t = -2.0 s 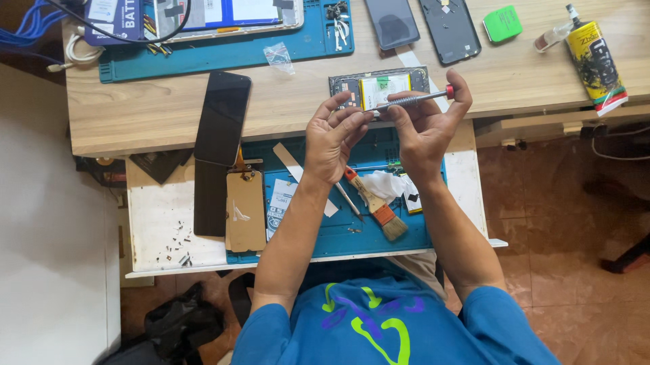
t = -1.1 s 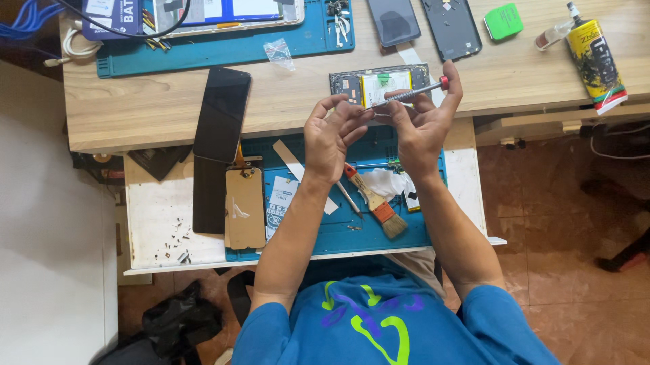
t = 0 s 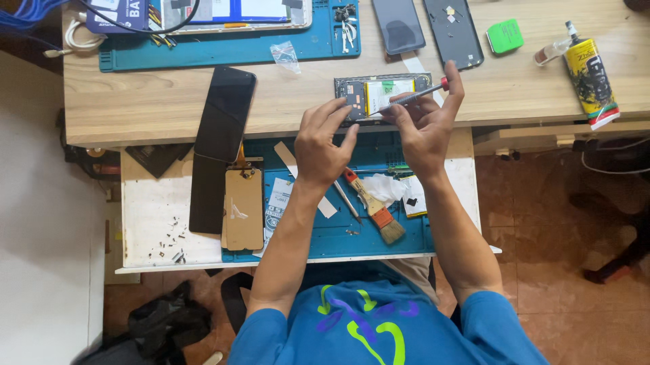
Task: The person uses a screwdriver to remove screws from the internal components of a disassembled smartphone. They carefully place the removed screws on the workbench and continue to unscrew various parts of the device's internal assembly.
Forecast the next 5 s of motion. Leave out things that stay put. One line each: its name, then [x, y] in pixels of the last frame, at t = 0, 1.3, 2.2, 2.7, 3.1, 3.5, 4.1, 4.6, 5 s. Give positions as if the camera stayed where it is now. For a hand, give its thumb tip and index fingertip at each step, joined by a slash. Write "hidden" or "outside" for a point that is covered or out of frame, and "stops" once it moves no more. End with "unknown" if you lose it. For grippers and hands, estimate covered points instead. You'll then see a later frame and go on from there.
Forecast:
silver precision screwdriver with red cap: [409, 98] [394, 96] [374, 95] [374, 92] [375, 92] [376, 90] [366, 96] [367, 94] [378, 90]
left hand: [355, 125]/[350, 105] [359, 124]/[358, 115] stops
right hand: [393, 105]/[448, 67] [379, 105]/[422, 64] [361, 98]/[375, 64] [368, 99]/[383, 53] [372, 100]/[379, 54] [368, 92]/[378, 54] [361, 102]/[360, 69] [357, 102]/[364, 65] [369, 102]/[383, 56]

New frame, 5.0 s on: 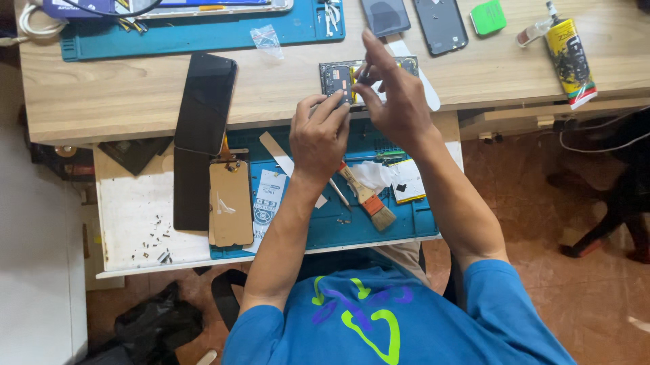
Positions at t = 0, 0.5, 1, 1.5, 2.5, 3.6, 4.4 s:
silver precision screwdriver with red cap: [365, 74] outside outside [404, 21] [448, 3] outside [491, 21]
blue-grey smartphone: [384, 11] [384, 11] [384, 11] [384, 11] [384, 11] outside outside
left hand: [347, 110]/[349, 104] [350, 114]/[348, 104] [347, 112]/[346, 101] [320, 84]/[317, 72] [373, 96]/[347, 50] [391, 23]/[390, 12] [401, 34]/[392, 25]
right hand: [356, 88]/[369, 37] outside outside [388, 32]/outside [437, 10]/outside outside [471, 30]/outside

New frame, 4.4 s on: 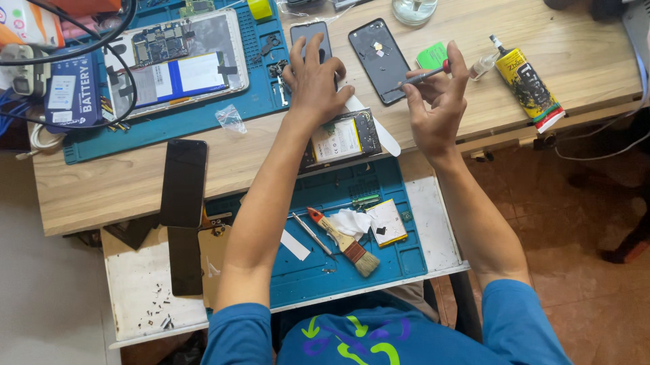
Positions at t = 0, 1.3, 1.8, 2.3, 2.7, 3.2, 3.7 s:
silver precision screwdriver with red cap: [419, 77] [345, 137] [328, 152] [323, 153] [323, 153] [313, 149] [309, 145]
blue-grey smartphone: [312, 49] [302, 79] stops
left hand: [351, 90]/[341, 85] [275, 157]/[280, 151] [282, 177]/[268, 161] [282, 177]/[267, 158] [282, 178]/[266, 160] [273, 181]/[262, 155] [272, 183]/[258, 150]
right hand: [406, 85]/[452, 47] [335, 144]/[379, 107] [317, 160]/[360, 122] [313, 161]/[354, 123] [312, 162]/[353, 122] [303, 155]/[338, 115] [299, 152]/[330, 108]

